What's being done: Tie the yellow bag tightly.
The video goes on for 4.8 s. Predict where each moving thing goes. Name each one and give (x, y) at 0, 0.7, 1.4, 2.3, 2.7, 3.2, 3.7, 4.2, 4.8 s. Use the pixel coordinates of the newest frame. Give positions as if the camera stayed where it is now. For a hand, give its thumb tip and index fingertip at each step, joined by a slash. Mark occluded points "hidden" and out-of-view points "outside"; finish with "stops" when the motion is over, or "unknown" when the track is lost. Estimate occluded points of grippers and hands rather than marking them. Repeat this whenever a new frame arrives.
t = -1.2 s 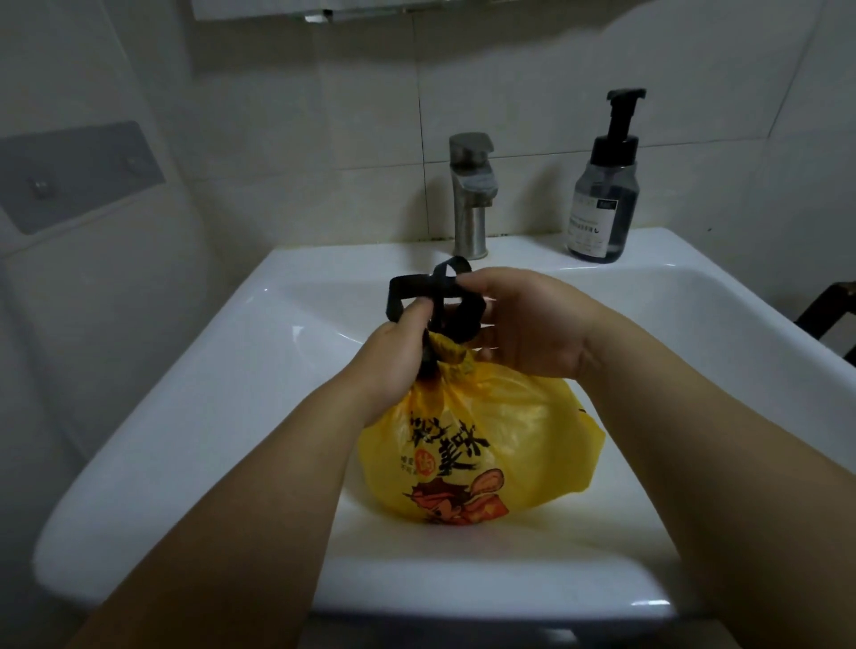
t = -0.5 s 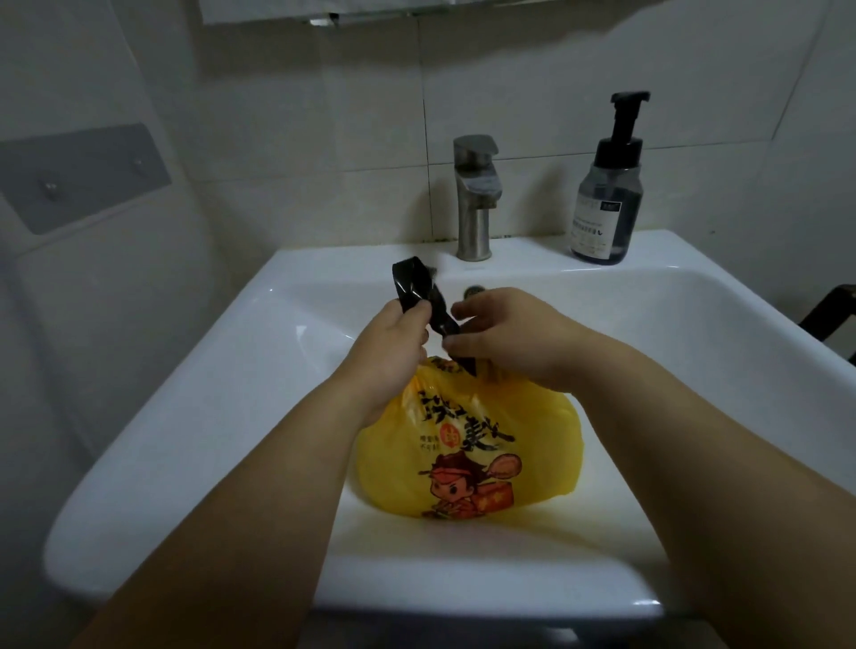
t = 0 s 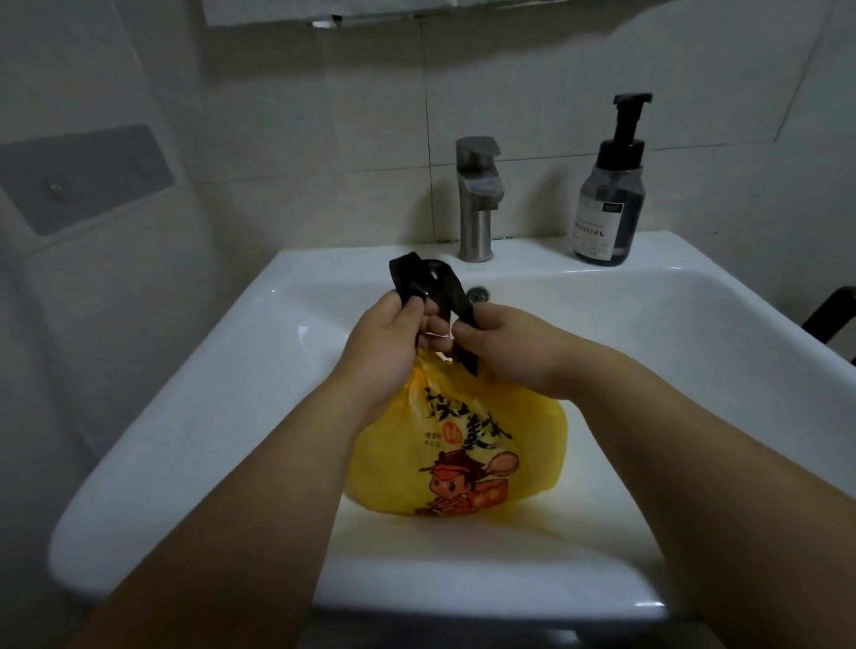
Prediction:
yellow plastic bag with black handles: (457, 435) (455, 434) (459, 428) (451, 429) (459, 438) (455, 423) (486, 417) (505, 422) (454, 420)
left hand: (414, 295)/(438, 309) (450, 331)/(447, 334) (424, 299)/(432, 313) (429, 286)/(433, 293) (423, 280)/(441, 297) (387, 263)/(370, 258) (410, 233)/(420, 245) (441, 302)/(434, 279) (437, 203)/(439, 164)
right hand: (443, 324)/(441, 337) (439, 301)/(432, 290) (501, 270)/(491, 281) (469, 285)/(459, 302) (442, 292)/(449, 297) (489, 224)/(481, 258) (481, 206)/(497, 236) (500, 210)/(466, 235) (422, 286)/(435, 237)

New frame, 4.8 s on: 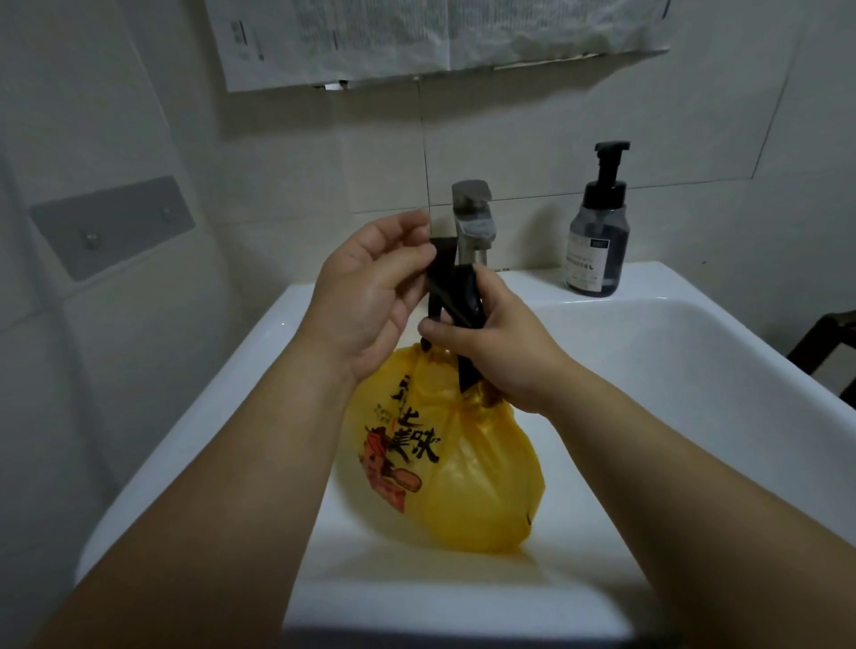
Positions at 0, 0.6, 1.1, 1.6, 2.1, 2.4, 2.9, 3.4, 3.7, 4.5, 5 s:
yellow plastic bag with black handles: (448, 448) (474, 458) (471, 459) (461, 462) (457, 454) (479, 433) (468, 434) (457, 431) (451, 435) (432, 425) (443, 421)
left hand: (430, 250)/(431, 217) (469, 344)/(479, 327) (415, 303)/(441, 308) (475, 319)/(486, 335) (450, 280)/(440, 346) (461, 307)/(464, 333) (451, 347)/(462, 315) (465, 331)/(463, 310) (450, 331)/(440, 313) (328, 362)/(336, 367) (418, 419)/(407, 361)
right hand: (418, 324)/(429, 279) (435, 322)/(453, 274) (439, 299)/(438, 294) (412, 302)/(423, 308) (454, 300)/(457, 313) (454, 319)/(460, 320) (467, 329)/(465, 328) (449, 321)/(444, 342) (477, 318)/(473, 339) (521, 312)/(509, 341) (471, 288)/(451, 328)

